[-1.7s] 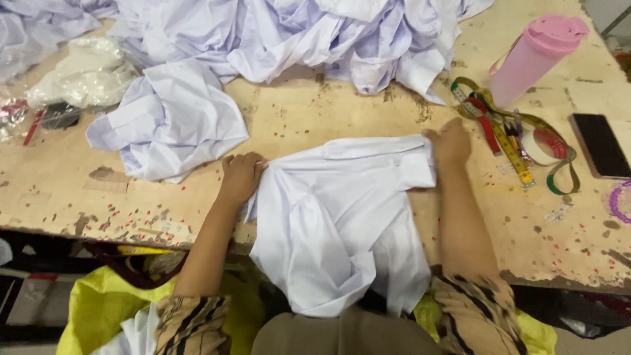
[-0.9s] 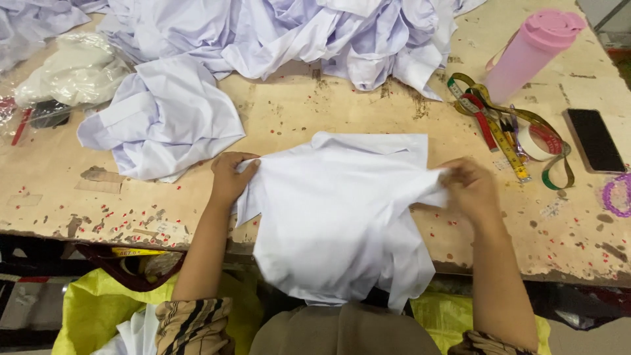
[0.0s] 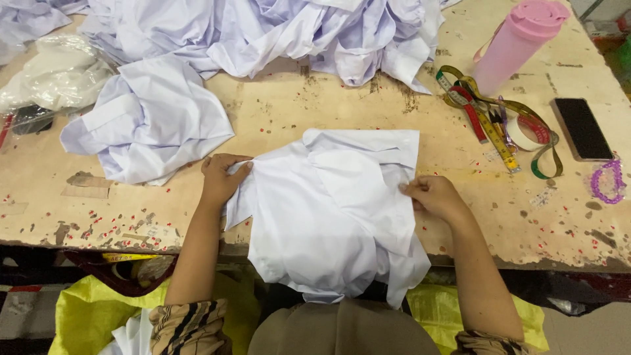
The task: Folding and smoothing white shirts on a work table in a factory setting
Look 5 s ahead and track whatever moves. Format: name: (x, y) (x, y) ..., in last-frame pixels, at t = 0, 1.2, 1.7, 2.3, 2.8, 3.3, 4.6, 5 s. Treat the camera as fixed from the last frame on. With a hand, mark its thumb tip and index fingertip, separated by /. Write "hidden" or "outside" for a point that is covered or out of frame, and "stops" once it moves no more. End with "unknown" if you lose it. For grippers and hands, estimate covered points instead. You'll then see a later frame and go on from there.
white short-sleeved shirt: (330, 209) (337, 200) (337, 219) (348, 214) (348, 222) (355, 233) (353, 230) (351, 228)
left hand: (250, 166)/(251, 159) (246, 166)/(247, 161) (226, 201)/(220, 198) (246, 179)/(242, 172) (262, 187)/(264, 191) (284, 232)/(282, 233) (275, 209)/(275, 212) (265, 201)/(263, 207)
right hand: (400, 189)/(404, 193) (408, 123)/(412, 117) (452, 173)/(459, 166) (446, 160)/(451, 154) (322, 158)/(305, 137) (344, 193)/(339, 182) (348, 195)/(340, 190) (347, 172)/(348, 152)

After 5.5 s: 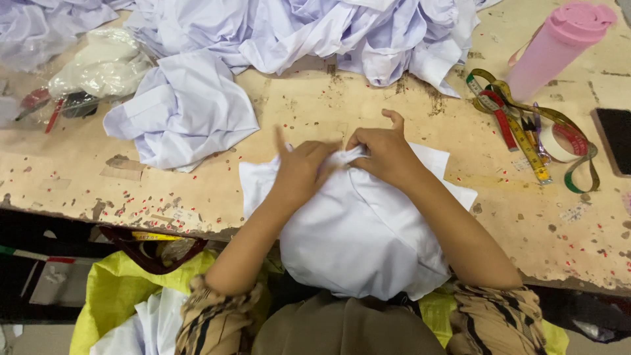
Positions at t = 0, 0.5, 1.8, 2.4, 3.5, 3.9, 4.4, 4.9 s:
white short-sleeved shirt: (357, 219) (347, 196) (342, 189) (316, 193) (344, 192) (338, 194) (332, 199) (334, 199)
left hand: (333, 165)/(337, 148) (309, 127)/(310, 127) (306, 122)/(309, 118) (305, 128)/(309, 123) (329, 189)/(329, 172) (313, 178)/(318, 170) (308, 221)/(307, 213) (300, 207)/(296, 202)
right hand: (347, 165)/(352, 148) (367, 256)/(358, 214) (327, 258)/(308, 238) (303, 282)/(281, 241) (343, 230)/(335, 222) (354, 242)/(351, 217) (352, 225)/(345, 216) (310, 202)/(306, 200)

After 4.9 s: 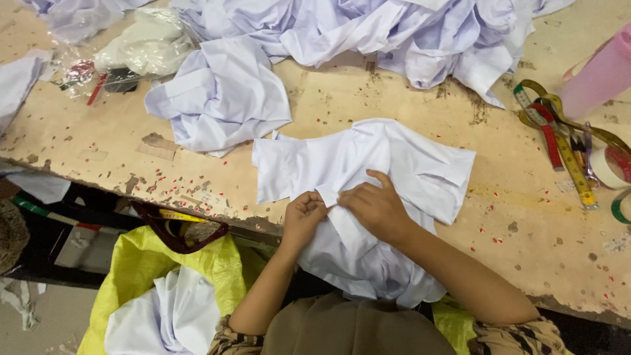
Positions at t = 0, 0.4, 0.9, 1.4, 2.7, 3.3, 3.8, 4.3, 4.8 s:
white short-sleeved shirt: (367, 202) (370, 203) (360, 199) (360, 195) (401, 158) (392, 200) (420, 64) (398, 164) (383, 157)
left hand: (329, 206)/(326, 201) (334, 209)/(324, 200) (299, 157)/(294, 143) (395, 189)/(408, 178) (295, 197)/(304, 179) (297, 166)/(283, 167) (272, 99)/(280, 78) (317, 173)/(315, 149) (298, 156)/(284, 132)
right hand: (343, 203)/(339, 201) (373, 192)/(358, 180) (391, 221)/(382, 209) (446, 197)/(459, 174) (457, 233)/(443, 208) (493, 184)/(511, 189) (611, 136)/(586, 92) (481, 184)/(497, 168) (433, 147)/(465, 128)

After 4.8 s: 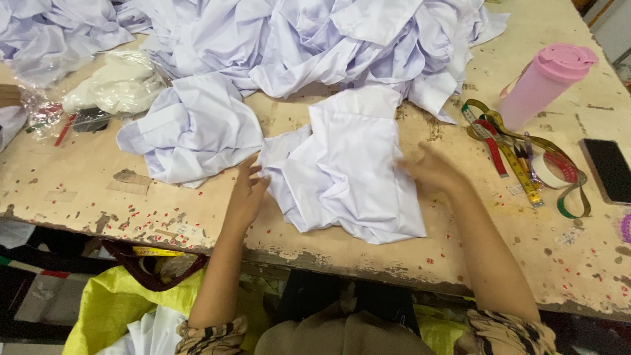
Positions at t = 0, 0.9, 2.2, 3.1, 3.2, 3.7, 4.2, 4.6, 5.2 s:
white short-sleeved shirt: (345, 173) (221, 152) (206, 161) stops
white short-sleeved shirt: hidden hidden (381, 170) (392, 278) (417, 266) (348, 260) (371, 248) (363, 262) (368, 277)
left hand: (270, 178)/(256, 157) (251, 168)/(254, 155) (316, 192)/(319, 189) (363, 301)/(399, 257) (369, 302)/(344, 288) (272, 218)/(272, 200) (301, 207)/(291, 178) (315, 244)/(318, 213) (278, 230)/(281, 219)
right hand: (393, 161)/(420, 143) (399, 117)/(397, 110) (459, 120)/(440, 98) (444, 304)/(415, 272) (482, 198)/(487, 162) (389, 236)/(381, 199) (477, 181)/(489, 167) (415, 258)/(403, 231) (460, 254)/(442, 226)

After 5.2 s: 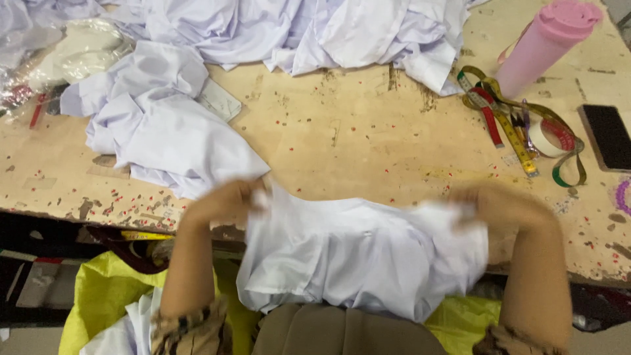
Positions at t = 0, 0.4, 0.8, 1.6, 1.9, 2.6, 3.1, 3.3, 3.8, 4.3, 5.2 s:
white short-sleeved shirt: (360, 256) (340, 233) (355, 239) (237, 217) (314, 223) (317, 226) (332, 235) (333, 237) (335, 244) (343, 197) (362, 201)
left hand: (266, 212)/(269, 201) (243, 189)/(245, 196) (236, 207)/(232, 211) (179, 135)/(192, 145) (292, 187)/(288, 183) (319, 151)/(317, 145) (341, 293)/(346, 277) (346, 302)/(342, 287) (325, 177)/(326, 168) (236, 166)/(229, 150) (283, 210)/(275, 214)
right hand: (454, 230)/(436, 202) (464, 203)/(450, 210) (495, 226)/(495, 220) (314, 280)/(298, 271) (379, 182)/(401, 156) (354, 207)/(351, 137) (392, 180)/(393, 201) (381, 193)/(364, 188) (340, 185)/(334, 166) (451, 65)/(452, 63) (451, 70)/(449, 63)

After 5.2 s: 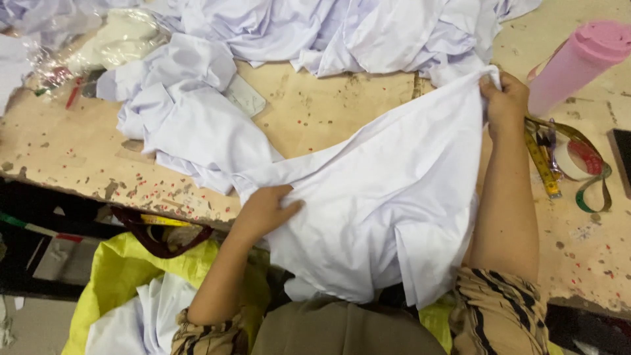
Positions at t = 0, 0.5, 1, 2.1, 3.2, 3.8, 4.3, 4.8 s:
white short-sleeved shirt: (380, 202) (388, 203) (390, 209) (385, 197) (387, 169) (363, 190) (381, 128) (390, 181)
left hand: (302, 203)/(293, 207) (278, 168)/(274, 167) (284, 189)/(289, 185) (256, 123)/(253, 112) (260, 187)/(264, 179) (242, 165)/(239, 153) (365, 296)/(388, 273) (356, 314)/(360, 292)
right hand: (481, 80)/(480, 72) (523, 96)/(525, 91) (499, 116)/(497, 118) (542, 118)/(546, 106) (398, 178)/(398, 146) (393, 145)/(405, 128) (467, 111)/(475, 109) (390, 186)/(396, 188)

